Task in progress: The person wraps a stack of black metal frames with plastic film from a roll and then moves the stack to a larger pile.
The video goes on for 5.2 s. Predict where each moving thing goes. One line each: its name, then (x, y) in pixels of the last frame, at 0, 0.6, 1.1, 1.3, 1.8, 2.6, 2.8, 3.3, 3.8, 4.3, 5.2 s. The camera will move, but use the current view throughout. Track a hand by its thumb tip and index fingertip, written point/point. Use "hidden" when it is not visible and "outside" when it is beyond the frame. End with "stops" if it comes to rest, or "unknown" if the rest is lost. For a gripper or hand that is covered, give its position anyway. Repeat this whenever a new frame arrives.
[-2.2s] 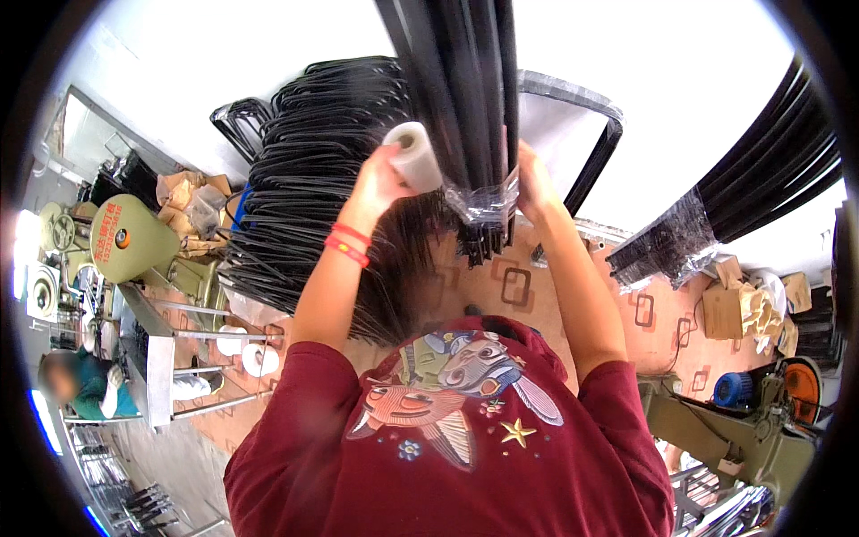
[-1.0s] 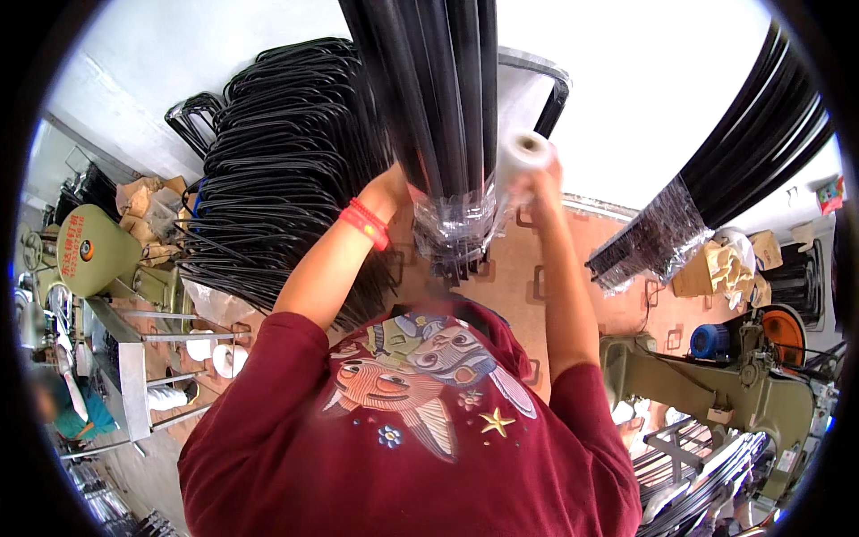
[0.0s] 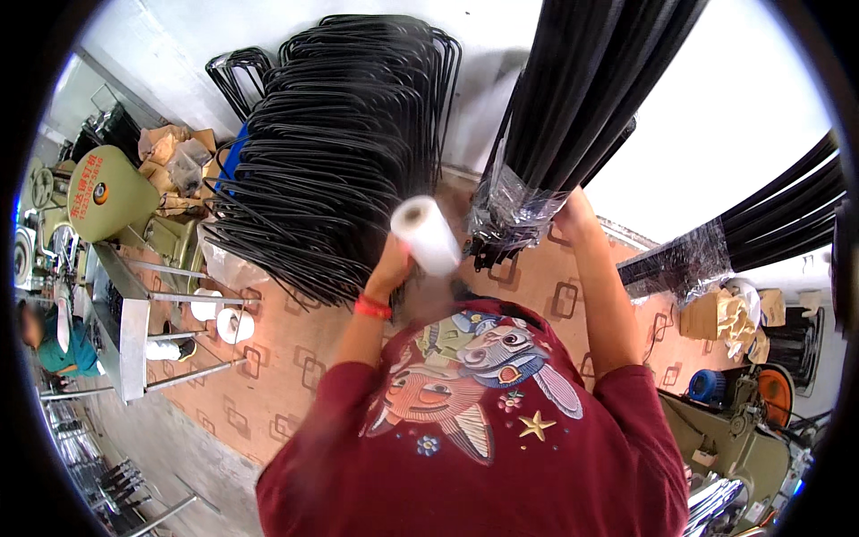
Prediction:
roll of clear plastic film: (427, 235) (493, 300) (546, 329) (599, 280) (535, 285) (419, 293) (469, 332) (517, 341) (564, 215) (527, 253) (444, 332)
left hand: (418, 235)/(430, 213) (485, 299)/(496, 281) (445, 173)/(451, 162) (485, 191)/(490, 182) (449, 192)/(449, 178) (430, 320)/(419, 269) (457, 353)/(465, 306) (483, 341)/(505, 310) (505, 222)/(518, 225) (455, 213)/(457, 205) (445, 356)/(448, 310)
right hand: (546, 173)/(531, 168) (477, 337)/(504, 282) (531, 345)/(553, 301) (587, 297)/(599, 263) (451, 209)/(447, 185) (536, 229)/(524, 213) (514, 328)/(507, 292) (498, 363)/(534, 321) (548, 229)/(561, 199) (475, 197)/(465, 180) (511, 341)/(510, 312)

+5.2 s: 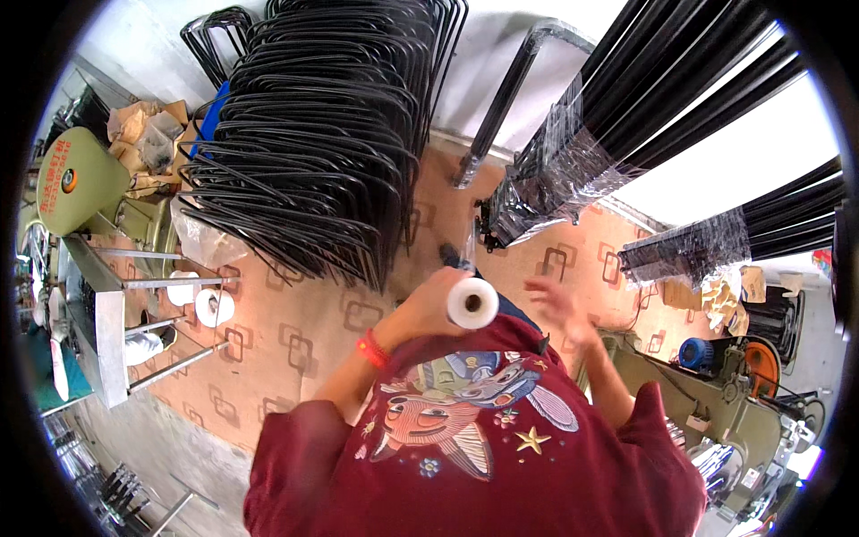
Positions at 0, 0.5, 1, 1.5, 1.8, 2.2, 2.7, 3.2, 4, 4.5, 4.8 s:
roll of clear plastic film: (471, 302) (562, 305) (528, 230) (491, 162) (481, 175) (468, 228) (465, 303) (461, 233) (466, 143) (494, 129) (509, 124)
left hand: (472, 328)/(475, 278) (542, 305)/(538, 286) (529, 190)/(536, 183) (482, 175)/(475, 172) (462, 183)/(478, 184) (479, 245)/(470, 214) (452, 318)/(472, 277) (436, 232)/(468, 217) (447, 135)/(473, 161) (482, 129)/(477, 151) (506, 135)/(496, 94)
right hand: (537, 309)/(534, 279) (549, 324)/(574, 288) (564, 194)/(575, 172) (521, 168)/(512, 149) (510, 174)/(498, 161) (508, 187)/(496, 180) (554, 194)/(538, 193) (552, 234)/(541, 238) (504, 126)/(479, 121) (513, 125)/(504, 111) (530, 122)/(527, 114)

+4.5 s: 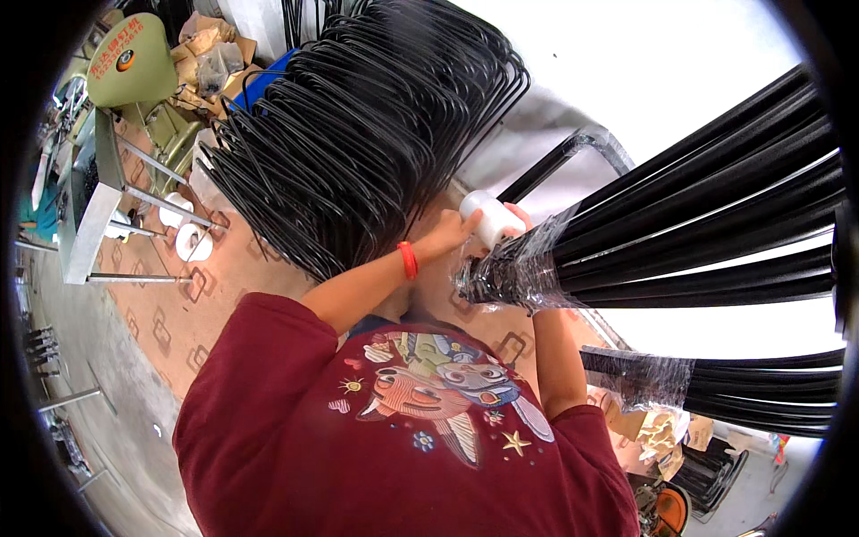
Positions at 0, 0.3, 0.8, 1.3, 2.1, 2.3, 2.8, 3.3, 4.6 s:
roll of clear plastic film: (491, 220) (506, 222) (514, 223) (568, 277) (544, 310) (570, 314) (678, 399) (600, 420) hidden
left hand: (481, 215)/(470, 230) (497, 232)/(507, 188) (507, 253)/(527, 231) (510, 227)/(522, 246) (542, 265)/(517, 295) (531, 302)/(507, 322) (487, 330)/(487, 329) (472, 332)/(461, 331) unknown
right hand: (505, 228)/(506, 208) (524, 230)/(529, 217) (527, 244)/(539, 234) (555, 287)/(579, 260) (565, 300)/(566, 294) (585, 302)/(586, 296) (645, 391)/(706, 388) (593, 430)/(618, 402) unknown

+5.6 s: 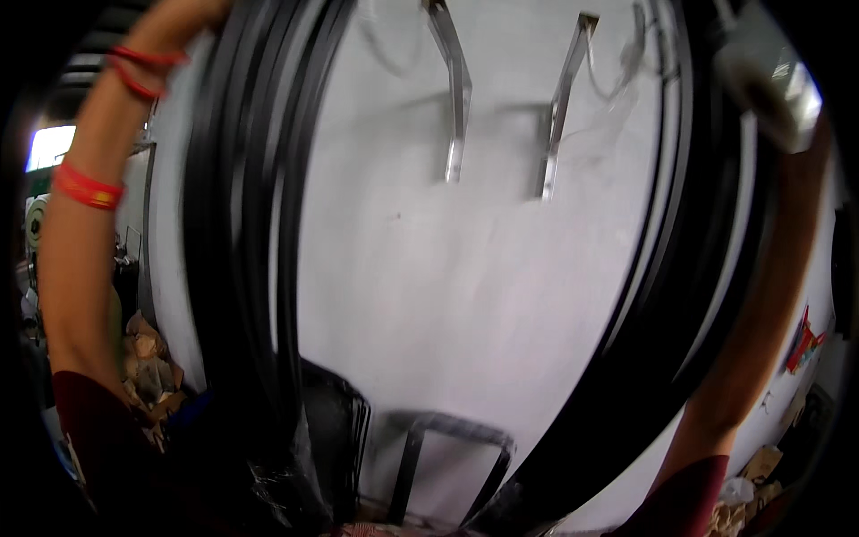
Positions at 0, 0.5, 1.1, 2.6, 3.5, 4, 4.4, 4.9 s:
roll of clear plastic film: (770, 81) (699, 265) (582, 389) (446, 512) (484, 465) (470, 437) (422, 462) (411, 475)
bundle of black U-shaped metal frames: (255, 228) (165, 379) (298, 405) (398, 464) (406, 453) (396, 462) (387, 483) (382, 485)
left hand: outside (182, 148)/(187, 147) (300, 307)/(299, 304) (347, 477)/(340, 474) (435, 451)/(443, 447) (421, 457)/(431, 458) (421, 472)/(404, 472) (416, 480)/(401, 478)

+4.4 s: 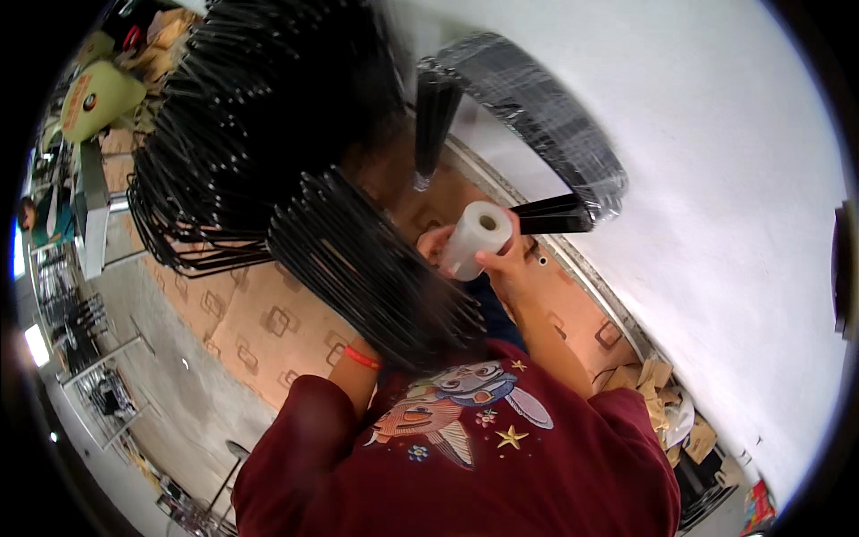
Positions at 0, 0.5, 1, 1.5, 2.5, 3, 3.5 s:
roll of clear plastic film: (476, 240) (437, 257) (428, 276) (442, 252) (470, 345) (457, 295) (461, 321)
bundle of black U-shaped metal frames: (373, 268) (354, 277) (348, 293) (353, 284) (372, 226) stops
smartphone: hidden hidden hidden hidden (556, 350) (554, 314) (541, 345)
left hand: (453, 265)/(445, 227) (429, 282)/(424, 244) (448, 290)/(451, 266) (445, 258)/(456, 238) (371, 322)/(534, 316) (354, 259)/(514, 232) (377, 299)/(508, 255)
right hand: (480, 255)/(496, 208) (480, 325)/(480, 310) (522, 386)/(525, 389) (556, 407)/(551, 405) (527, 353)/(473, 330) (603, 327)/(548, 276) (532, 327)/(556, 278)

